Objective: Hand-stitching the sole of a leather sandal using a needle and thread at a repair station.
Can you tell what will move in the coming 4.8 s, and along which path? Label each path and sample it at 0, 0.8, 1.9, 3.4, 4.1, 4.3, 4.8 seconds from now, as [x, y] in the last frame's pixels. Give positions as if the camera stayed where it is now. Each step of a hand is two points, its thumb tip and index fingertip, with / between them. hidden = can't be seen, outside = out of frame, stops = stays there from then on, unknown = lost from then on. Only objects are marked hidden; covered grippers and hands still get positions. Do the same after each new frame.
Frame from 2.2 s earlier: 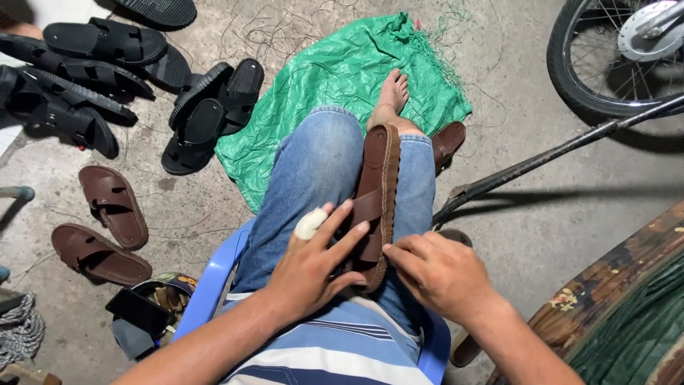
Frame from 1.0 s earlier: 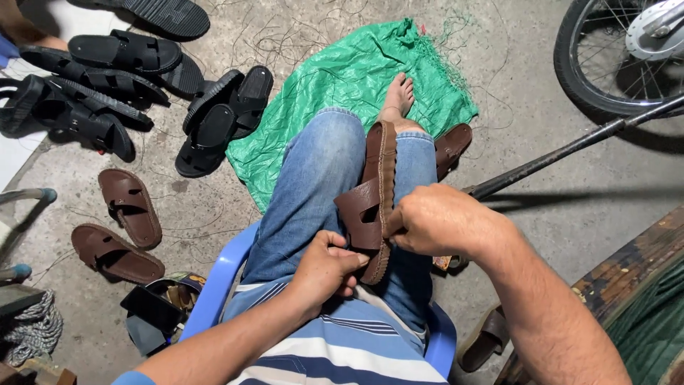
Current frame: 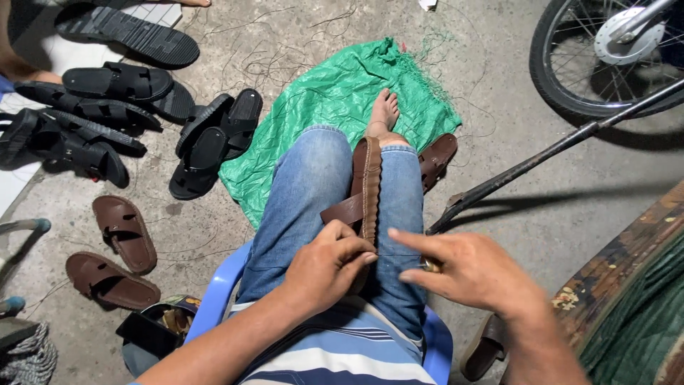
brass-handled stitching awl: [430, 263] [568, 241] [406, 259] hidden hidden hidden hidden
left hand: [371, 260]/[375, 251] [345, 285]/[360, 276] [344, 274]/[339, 289] [368, 250]/[364, 243] [366, 247]/[365, 242] [339, 276]/[337, 268] [343, 280]/[348, 276]
right hand: [407, 278]/[389, 232] [570, 213]/[573, 213] [378, 260]/[376, 257] [408, 264]/[380, 253] [382, 268]/[377, 253] [395, 267]/[379, 249] [385, 255]/[373, 253]

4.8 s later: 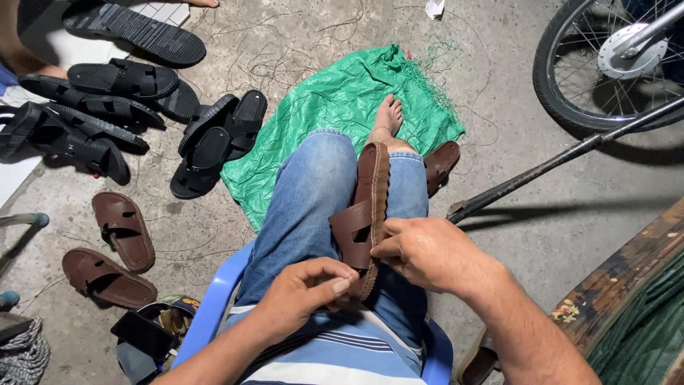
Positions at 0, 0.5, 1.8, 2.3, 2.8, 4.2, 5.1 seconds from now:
brass-handled stitching awl: hidden hidden [424, 250] [432, 251] [643, 261] [411, 262] [401, 259]
left hand: [344, 285]/[350, 281] [361, 274]/[341, 259] [390, 258]/[392, 252] [372, 276]/[376, 270] [353, 294]/[354, 279] [336, 275]/[353, 267] [371, 289]/[371, 236]
right hand: [387, 261]/[375, 259] [389, 253]/[383, 259] [397, 252]/[396, 252] [398, 255]/[404, 261] [675, 231]/[674, 217] [384, 265]/[389, 269] [415, 275]/[387, 259]

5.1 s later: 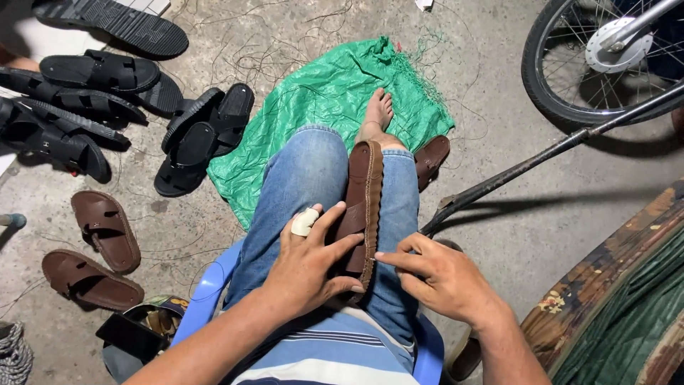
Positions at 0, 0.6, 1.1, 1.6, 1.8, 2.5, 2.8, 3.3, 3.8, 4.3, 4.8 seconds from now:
left hand: [361, 290]/[361, 236] [363, 290]/[363, 235] [372, 288]/[372, 239] [372, 286]/[369, 237] [372, 286]/[370, 235] [320, 315]/[321, 314] [337, 276]/[344, 271] [350, 268]/[329, 260] [342, 285]/[371, 234] [341, 281]/[371, 238] [364, 291]/[345, 239]
right hand: [406, 275]/[378, 259] [400, 268]/[380, 258] [394, 279]/[381, 256] [386, 261]/[376, 257] [377, 262]/[376, 256] [386, 255]/[385, 254] [379, 249]/[381, 243] [373, 251]/[371, 241] [385, 261]/[386, 250] [415, 271]/[385, 252] [452, 262]/[417, 235]

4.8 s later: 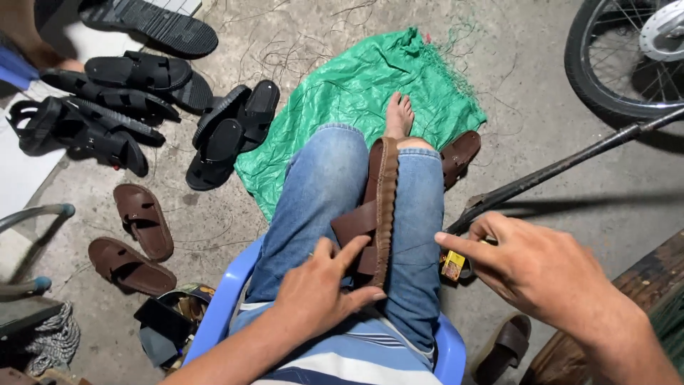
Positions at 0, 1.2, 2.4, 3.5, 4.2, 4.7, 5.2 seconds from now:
brown leather sandal: [373, 219] [380, 217] [375, 220] [370, 223] [371, 226] [382, 221] [423, 117]
brass-handled stitching awl: hidden [446, 252] [621, 272] [426, 267] [446, 261] [419, 141] [478, 230]
left hand: [381, 290]/[364, 236] [393, 259]/[391, 253] [373, 291]/[375, 283] [347, 281]/[346, 290] [346, 284]/[352, 292] [339, 279]/[347, 287] [271, 233]/[264, 196]
right hand: [475, 265]/[438, 235] [416, 242]/[413, 243] [648, 246]/[642, 255] [396, 268]/[393, 263] [418, 251]/[413, 243] [402, 147]/[413, 124] [472, 189]/[479, 188]

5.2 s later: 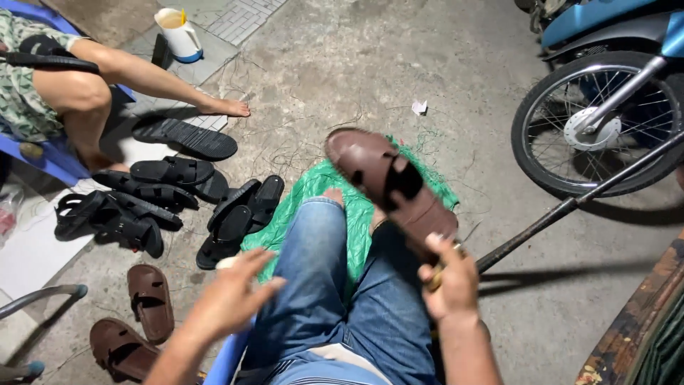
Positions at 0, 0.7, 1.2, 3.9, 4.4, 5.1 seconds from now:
brown leather sandal: [392, 192] [349, 254] stops
brass-handled stitching awl: [440, 272] [461, 339] [418, 339] hidden hidden [316, 317]
black smartphone: hidden hidden hidden hidden [176, 375] outside
left hand: [280, 278]/[275, 252] [353, 311]/[366, 304] [397, 301]/[394, 304] [150, 381]/outside [182, 367]/[157, 360] outside
right hand: [431, 239]/[436, 239] [437, 327]/[450, 280] [392, 333]/[415, 278] unknown

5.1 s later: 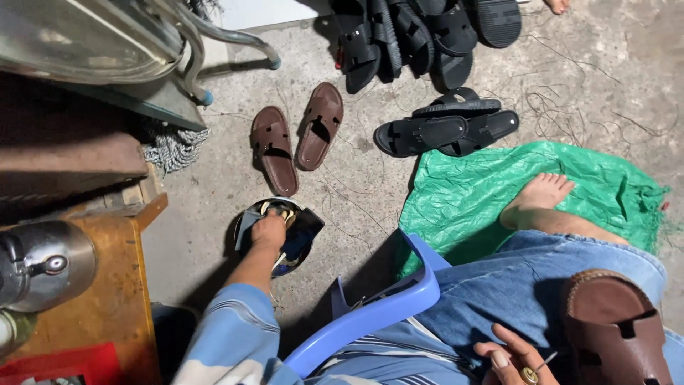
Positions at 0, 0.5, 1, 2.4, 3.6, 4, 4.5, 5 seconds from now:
brass-handled stitching awl: [529, 374] outside outside outside outside outside outside outside
roll of masking tape: [280, 211] [384, 224] outside outside outside outside outside outside
left hand: [277, 224]/[279, 224] [378, 234]/[383, 224] outside/[614, 384] outside outside outside outside outside
right hand: [496, 354]/[496, 328] [515, 364]/[514, 343] outside outside outside outside outside outside

